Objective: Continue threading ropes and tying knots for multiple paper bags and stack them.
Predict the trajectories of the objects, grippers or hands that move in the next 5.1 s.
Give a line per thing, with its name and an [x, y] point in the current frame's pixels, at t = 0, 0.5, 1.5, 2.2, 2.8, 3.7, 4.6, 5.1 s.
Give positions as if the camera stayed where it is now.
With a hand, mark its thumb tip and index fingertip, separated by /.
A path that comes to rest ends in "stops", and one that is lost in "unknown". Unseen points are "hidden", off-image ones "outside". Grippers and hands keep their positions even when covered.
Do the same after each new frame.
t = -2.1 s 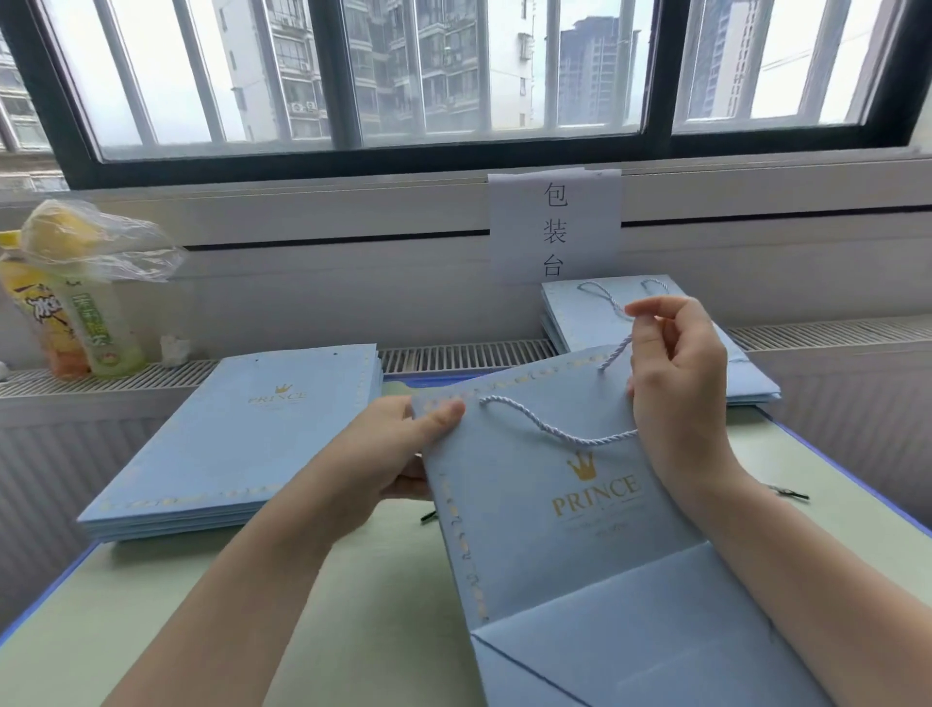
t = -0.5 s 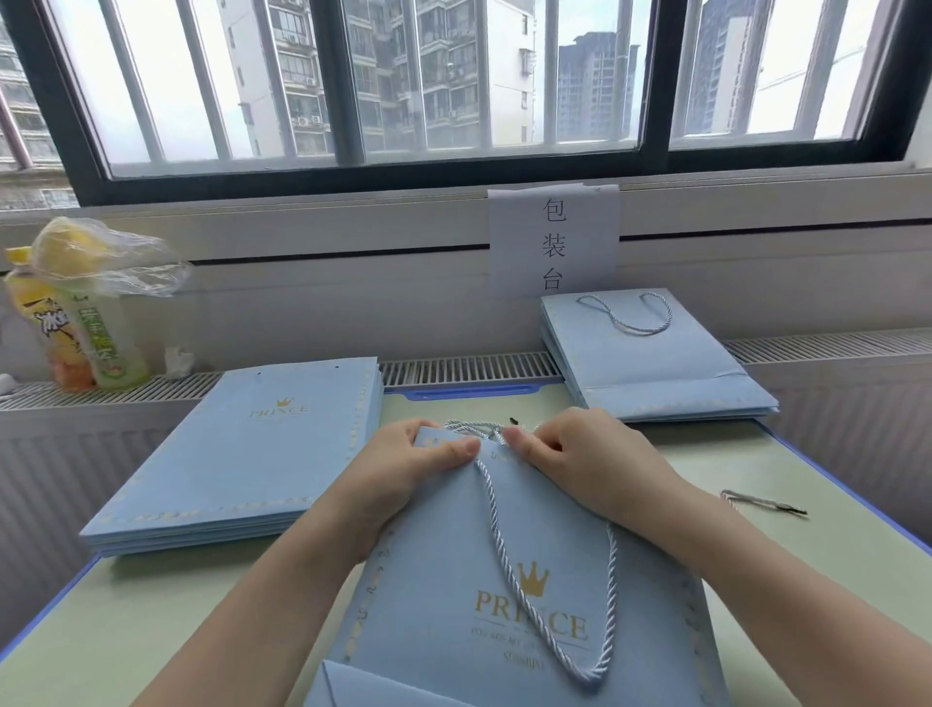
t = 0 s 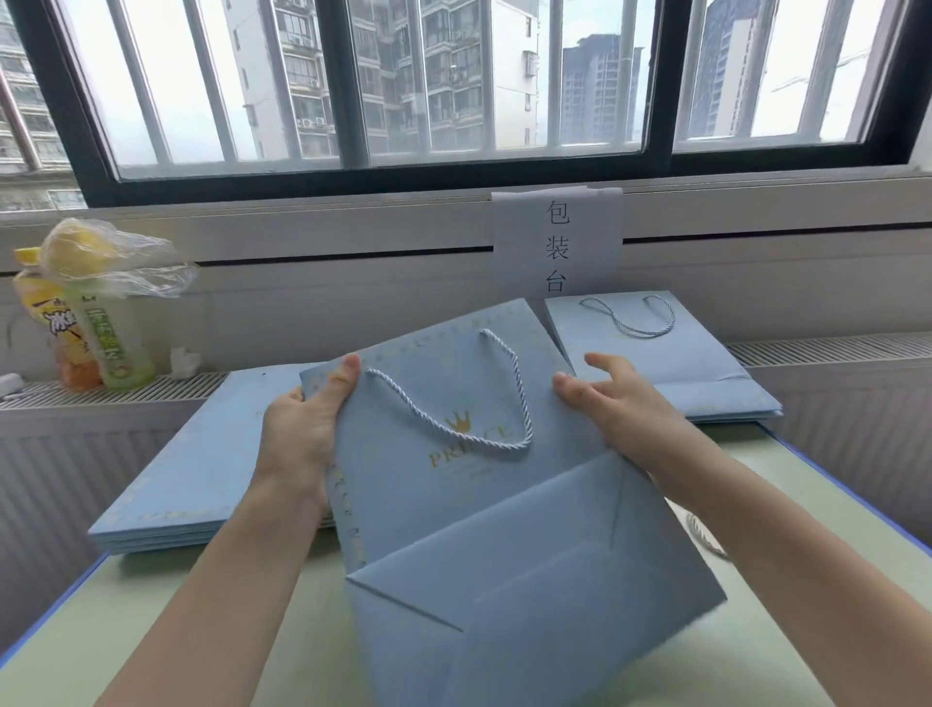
light blue paper bag with rope handles: [502, 503] [581, 315] [402, 335] [424, 287] [626, 328] [664, 353] [652, 357] [652, 357]
light blue PRINCE paper bag: [221, 442] [221, 442] [221, 442] [221, 442] [221, 442] [221, 442] [221, 442] [248, 449]
twisted silver-blue rope with black tips: hidden hidden hidden hidden hidden hidden [522, 417] [531, 382]
left hand: [360, 353]/[368, 382] [415, 395]/[392, 363] [417, 380]/[421, 356] [457, 386]/[456, 358] [476, 448]/[488, 446] [500, 477]/[509, 467] [358, 426]/[351, 430] [380, 467]/[362, 464]
right hand: [551, 373]/[560, 364] [670, 301]/[647, 293] [478, 440]/[480, 467] [485, 429]/[461, 440] [579, 396]/[579, 404] [653, 391]/[642, 419] [540, 401]/[525, 400] [533, 395]/[520, 349]

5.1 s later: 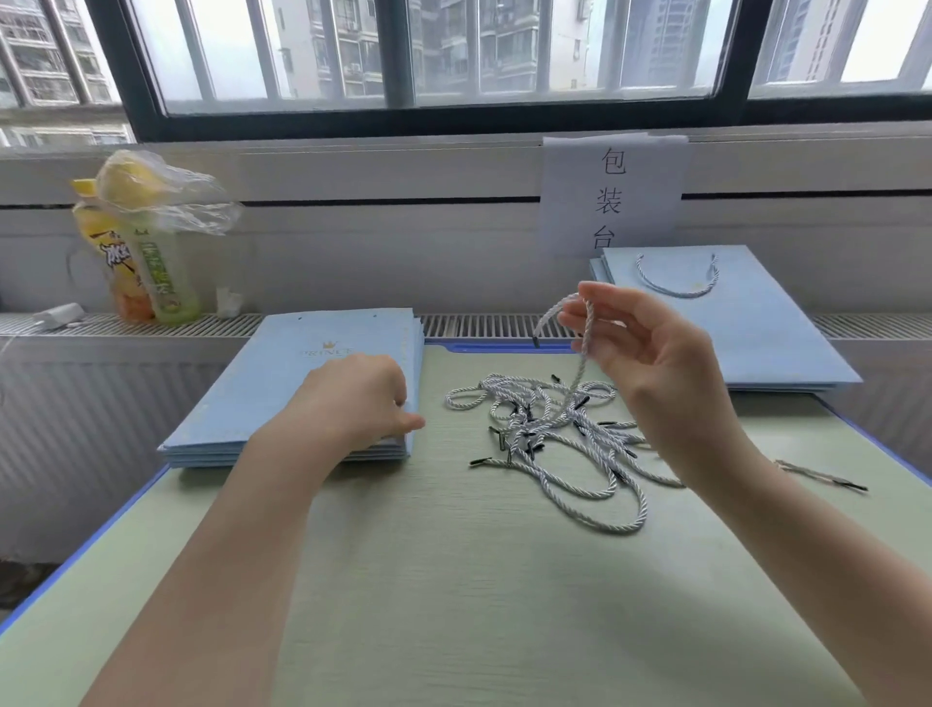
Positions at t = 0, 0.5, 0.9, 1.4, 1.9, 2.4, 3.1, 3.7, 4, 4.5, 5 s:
light blue PRINCE paper bag: [303, 372] [417, 420] [497, 433] [605, 469] [647, 580] [643, 581] [611, 579] [605, 561] stops
twisted silver-blue rope with black tips: [585, 328] [603, 403] [614, 397] [632, 389] [654, 379] [577, 370] [547, 408] [686, 479] [686, 489] [696, 499] [723, 495]
left hand: [420, 408]/[403, 404] [601, 423]/[566, 452] [686, 487]/[644, 489] [439, 336]/[445, 344] [567, 399]/[531, 356] [511, 372]/[538, 370] [493, 391]/[456, 419] [475, 334]/[494, 401] [466, 320]/[496, 394] [468, 320]/[477, 398] [483, 317]/[484, 404]
right hand: [586, 342]/[577, 292] [598, 351]/[592, 366] [564, 384]/[557, 409] [635, 346]/[626, 382] [614, 323]/[602, 301] [598, 355]/[573, 349] [528, 404]/[533, 406] [515, 396]/[512, 403] [513, 384]/[506, 383] [508, 400]/[505, 402] [510, 400]/[513, 411]

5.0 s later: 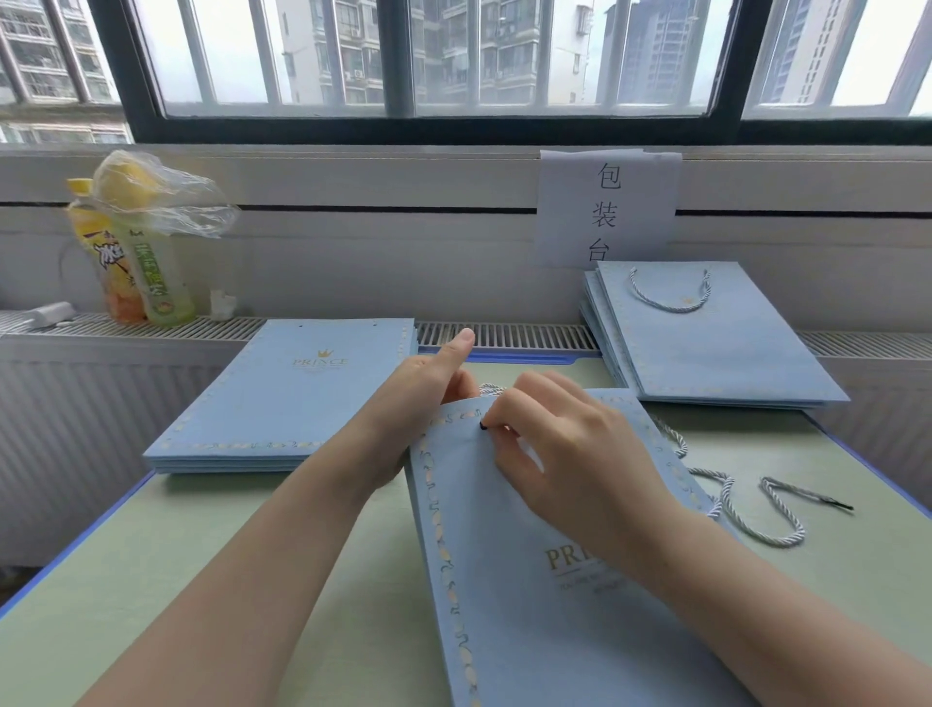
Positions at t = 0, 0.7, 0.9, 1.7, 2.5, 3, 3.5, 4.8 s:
light blue PRINCE paper bag: [590, 583] [598, 595] [603, 595] [572, 584] [568, 605] [570, 623] [559, 624] [570, 611]
twisted silver-blue rope with black tips: [711, 513] [501, 408] [509, 411] [549, 368] [531, 507] [509, 544] [478, 555] [506, 524]
left hand: [476, 329]/[475, 416] [499, 383]/[466, 436] [510, 413]/[478, 445] [461, 328]/[465, 389] [504, 423]/[495, 398] [510, 408]/[497, 426] [474, 432]/[495, 433] [491, 422]/[485, 451]
right hand: [502, 413]/[504, 423] [496, 445]/[486, 436] [517, 403]/[507, 397] [625, 332]/[611, 331] [571, 369]/[554, 392] [528, 409]/[522, 413] [508, 431]/[508, 430] [551, 377]/[542, 380]

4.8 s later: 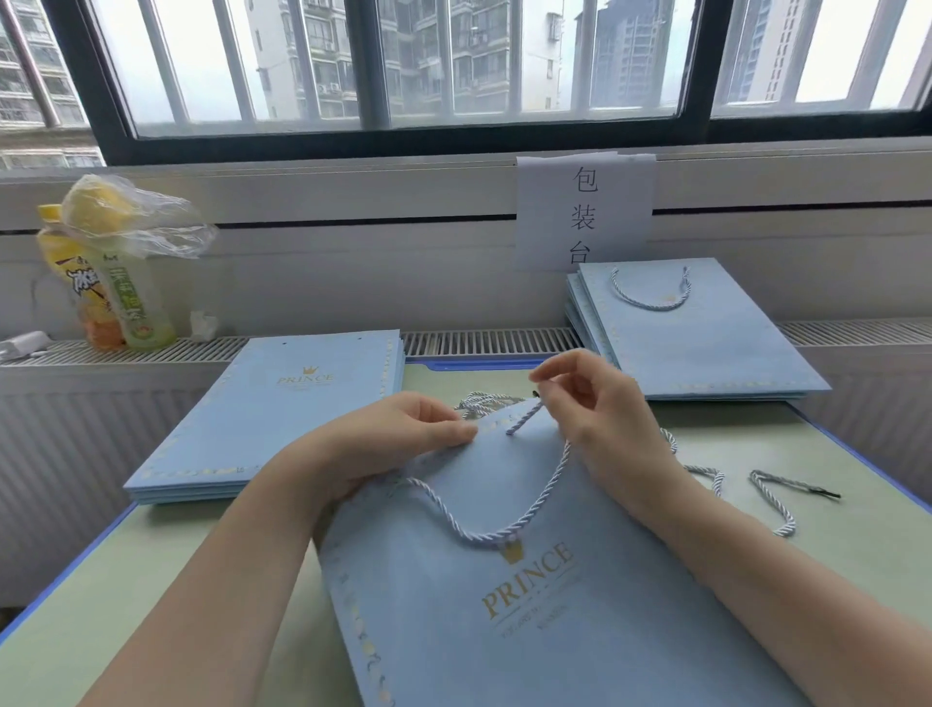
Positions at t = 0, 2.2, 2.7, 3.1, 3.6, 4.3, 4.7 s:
light blue PRINCE paper bag: [568, 620] [501, 510] [506, 537] [521, 546] [641, 619] [641, 635] [645, 637]
twisted silver-blue rope with black tips: hidden hidden [599, 407] [638, 373] [595, 379] [587, 435] [611, 348]
left hand: [480, 431]/[475, 462] [332, 310]/[403, 333] [405, 374]/[420, 386] [419, 383]/[431, 369] [532, 435]/[541, 414] [559, 442]/[557, 422] [520, 408]/[537, 445]
right hand: [537, 384]/[528, 387] [577, 367]/[563, 389] [618, 437]/[607, 440] [635, 321]/[631, 325] [568, 339]/[557, 329] [535, 391]/[510, 388] [627, 352]/[600, 327]

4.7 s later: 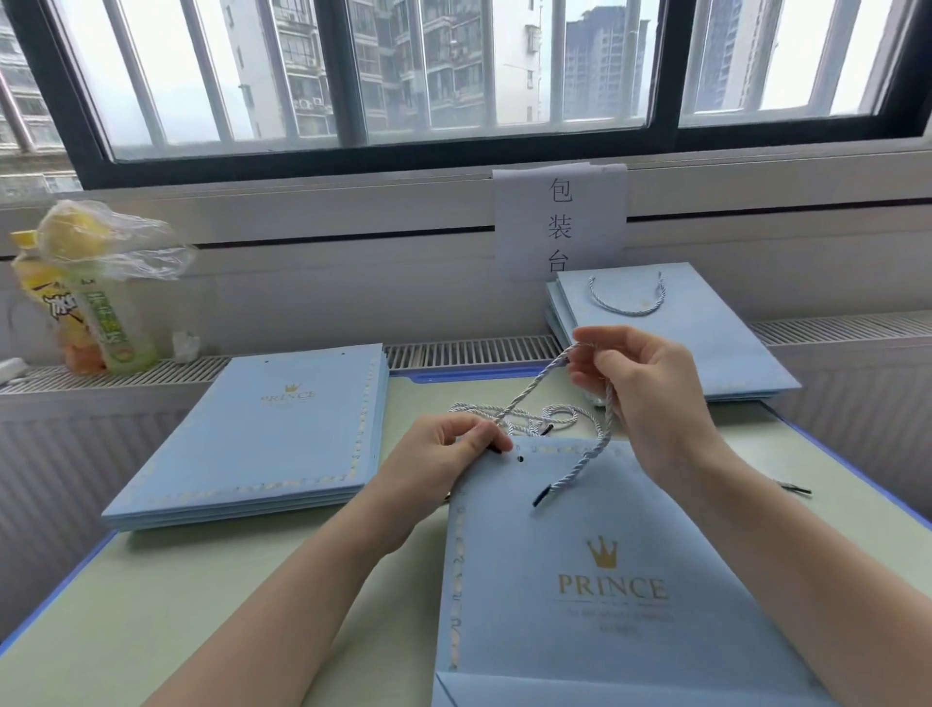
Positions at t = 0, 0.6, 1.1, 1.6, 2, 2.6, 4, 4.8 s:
light blue PRINCE paper bag: [623, 641] [618, 640] [607, 635] [586, 634] [588, 640] [573, 640] [561, 640] [555, 638]
twisted silver-blue rope with black tips: [582, 357] [499, 424] [526, 424] [510, 433] [503, 423] [486, 433] [500, 460] [496, 458]
left hand: [497, 419]/[514, 455] [501, 413]/[516, 440] [481, 429]/[497, 432] [461, 400]/[482, 433] [492, 419]/[493, 438] [484, 407]/[465, 440] [477, 409]/[454, 440] [477, 402]/[458, 432]
right hand: [599, 360]/[571, 337] [504, 417]/[500, 420] [522, 414]/[523, 424] [507, 431]/[513, 433] [503, 418]/[509, 423] [498, 426]/[503, 438] [480, 459]/[485, 462] [473, 458]/[478, 453]

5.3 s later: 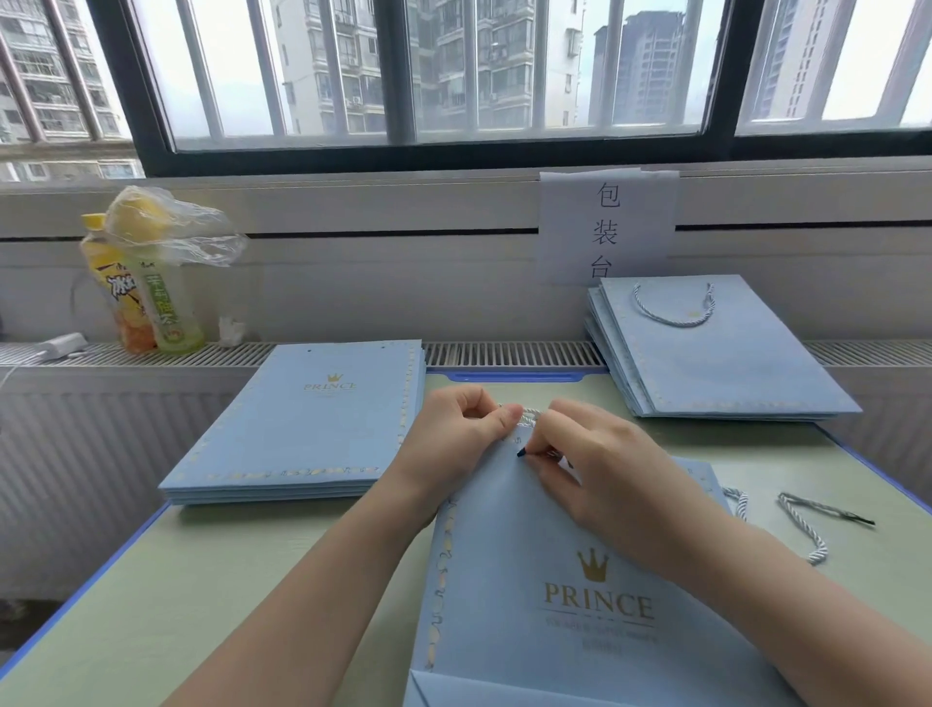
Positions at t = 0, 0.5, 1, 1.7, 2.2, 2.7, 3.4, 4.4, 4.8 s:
light blue PRINCE paper bag: [597, 644] [607, 654] [621, 669] [594, 651] [560, 638] [550, 627] [557, 628] [539, 664] [539, 638]
twisted silver-blue rope with black tips: [546, 453] [575, 435] [532, 473] [530, 463] [554, 432] [586, 381] [552, 402] [573, 521] [541, 507]
left hand: [525, 403]/[500, 432] [525, 405]/[503, 433] [538, 426]/[529, 456] [515, 393]/[479, 449] [445, 406]/[424, 440] [447, 395]/[433, 422] [493, 353]/[517, 386] [565, 503]/[535, 493] [508, 447]/[511, 451]
right hand: [532, 453]/[546, 461] [515, 445]/[531, 444] [509, 445]/[533, 444] [508, 479]/[536, 460] [571, 380]/[584, 393] [616, 347]/[610, 360] [604, 385]/[612, 411] [589, 410]/[554, 413] [551, 429]/[553, 441]

